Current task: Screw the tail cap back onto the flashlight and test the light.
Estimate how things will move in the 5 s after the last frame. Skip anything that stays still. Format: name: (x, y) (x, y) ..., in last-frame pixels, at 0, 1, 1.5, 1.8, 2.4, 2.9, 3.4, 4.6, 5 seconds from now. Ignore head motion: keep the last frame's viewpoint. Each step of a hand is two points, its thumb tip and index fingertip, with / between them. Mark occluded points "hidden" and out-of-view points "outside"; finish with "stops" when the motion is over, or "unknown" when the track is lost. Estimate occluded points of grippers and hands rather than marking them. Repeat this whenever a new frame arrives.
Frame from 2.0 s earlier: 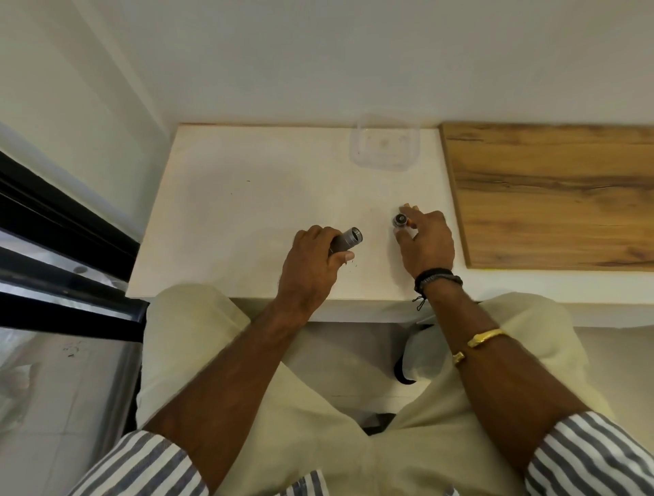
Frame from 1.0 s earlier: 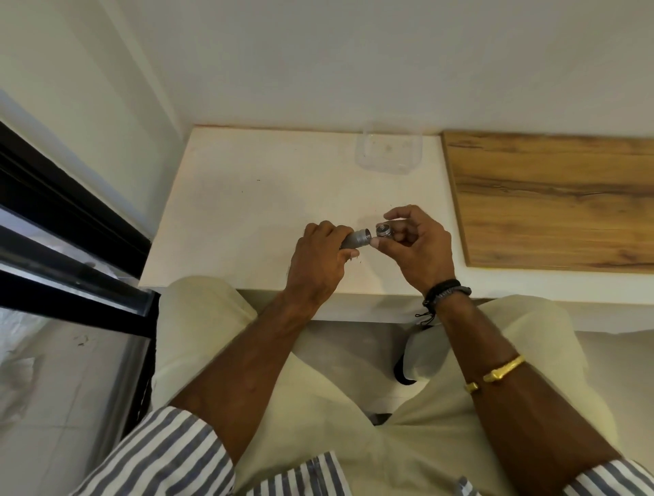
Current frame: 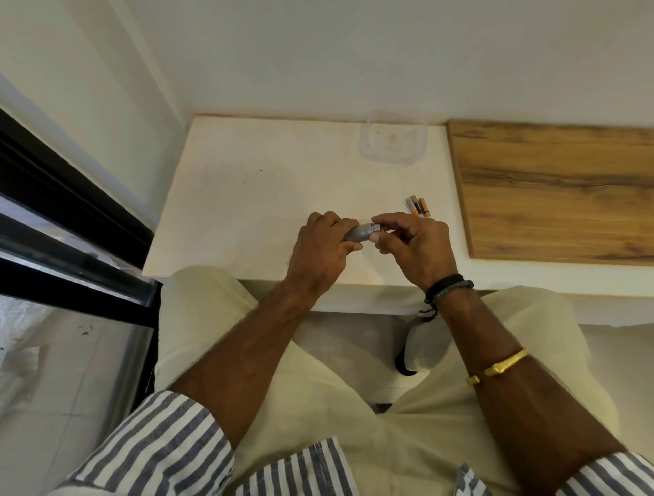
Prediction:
silver flashlight: (348, 236) (354, 238) (354, 238) (349, 236) (355, 242) (352, 239) (350, 239) (360, 245) (363, 241)
left hand: (357, 240)/(352, 223) (362, 243)/(359, 226) (361, 242)/(357, 226) (353, 239)/(352, 224) (361, 246)/(359, 229) (356, 241)/(354, 227) (354, 242)/(352, 226) (361, 248)/(366, 239) (363, 247)/(364, 233)
right hand: (374, 234)/(376, 218) (380, 218)/(381, 244) (381, 220)/(382, 237) (368, 234)/(373, 218) (385, 216)/(383, 252) (377, 231)/(376, 231) (366, 245)/(372, 224) (373, 232)/(389, 244) (379, 226)/(393, 245)

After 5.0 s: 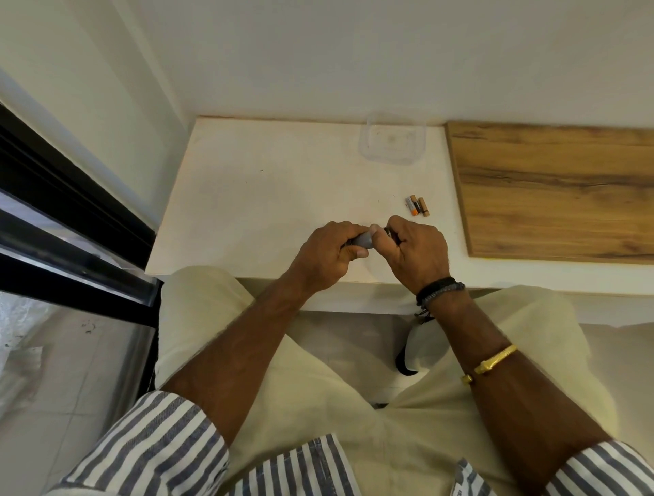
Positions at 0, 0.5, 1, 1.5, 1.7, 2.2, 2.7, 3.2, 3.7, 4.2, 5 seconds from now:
silver flashlight: (362, 240) (361, 239) (369, 237) (407, 237) (412, 234) (412, 232) (413, 234) (411, 233) (410, 232) (408, 229) (410, 203)
silver flashlight tail cap: hidden hidden (389, 222) (434, 224) (443, 226) (444, 225) (445, 227) (444, 225) (442, 225) (439, 218) (445, 200)
left hand: (362, 246)/(363, 232) (367, 244)/(365, 230) (377, 252)/(366, 228) (325, 202)/(350, 212) (294, 199)/(339, 212) (287, 194)/(335, 208) (290, 196)/(336, 211) (292, 194)/(338, 209) (293, 196)/(338, 211) (291, 197)/(338, 211) (268, 207)/(299, 213)
right hand: (378, 225)/(392, 244) (380, 218)/(391, 241) (385, 221)/(380, 222) (435, 219)/(417, 217) (441, 221)/(427, 219) (443, 219)/(428, 217) (441, 221)/(429, 219) (441, 220)/(428, 219) (439, 220)/(428, 218) (437, 212)/(423, 209) (415, 198)/(425, 190)

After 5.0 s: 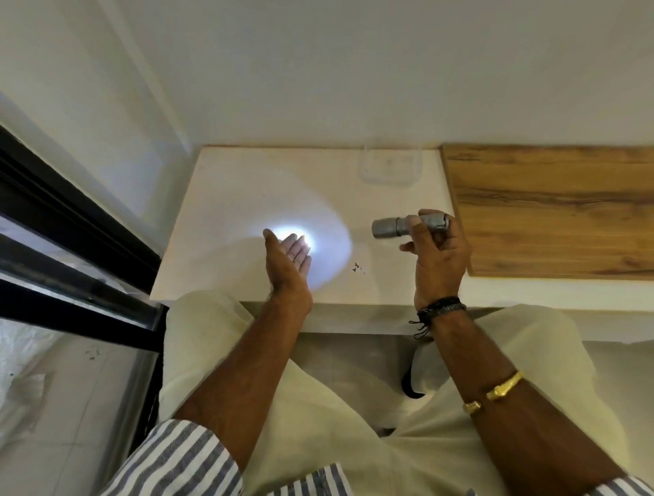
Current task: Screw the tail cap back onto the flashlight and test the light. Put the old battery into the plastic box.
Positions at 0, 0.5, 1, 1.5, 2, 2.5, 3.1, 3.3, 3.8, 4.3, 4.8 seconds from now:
silver flashlight: (409, 225) (408, 223) (416, 244) (415, 251) (388, 244) (350, 216) (329, 148) (325, 139) stops
silver flashlight tail cap: (442, 222) (442, 222) (446, 231) (448, 245) (408, 225) (359, 201) (332, 131) (326, 123) (321, 122) stops
left hand: (270, 231)/(301, 236) (278, 228)/(315, 236) (303, 225)/(346, 243) (304, 227)/(346, 242) (369, 270)/(359, 244) (345, 235)/(338, 220) (317, 160)/(321, 151) (311, 152)/(320, 144) (310, 150)/(317, 140) (307, 148)/(305, 139) (368, 192)/(370, 186)
right hand: (413, 220)/(423, 212) (421, 220)/(421, 211) (447, 226)/(424, 223) (446, 240)/(432, 238) (386, 234)/(386, 224) (345, 220)/(355, 202) (326, 150)/(334, 132) (323, 140)/(329, 123) (317, 141)/(324, 125) (327, 143)/(335, 123) (398, 178)/(398, 169)

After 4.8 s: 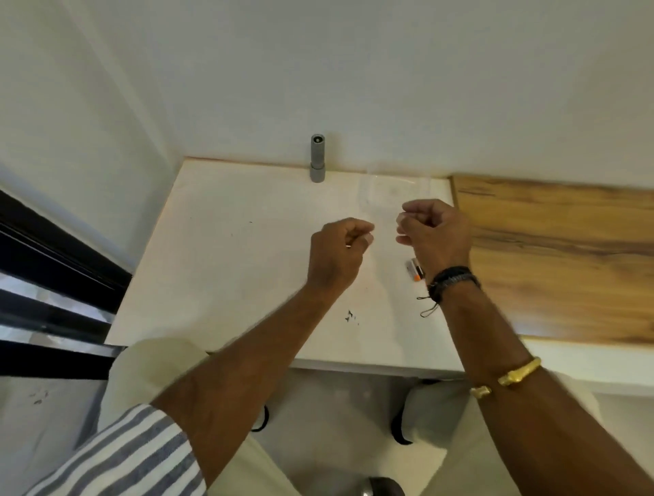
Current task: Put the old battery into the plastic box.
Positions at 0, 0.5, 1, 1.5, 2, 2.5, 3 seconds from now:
grey battery with orange end: (413, 271) (415, 272) (404, 279) (402, 230) (391, 192) (378, 198) (378, 198)
black and copper battery: (418, 268) (418, 268) (416, 266) (416, 226) (402, 212) (388, 199) (388, 199)
copper battery with black band: hidden (427, 267) (424, 269) (422, 226) (401, 184) stops
left hand: (367, 235)/(370, 227) (411, 267)/(415, 255) (395, 272)/(400, 272) (397, 225)/(396, 225) (383, 188)/(383, 182) (366, 183)/(361, 177) (364, 192)/(358, 189)
right hand: (403, 220)/(404, 210) (425, 264)/(433, 262) (415, 271)/(421, 267) (420, 228)/(420, 228) (404, 185)/(407, 182) (433, 188)/(432, 177) (432, 196)/(430, 185)

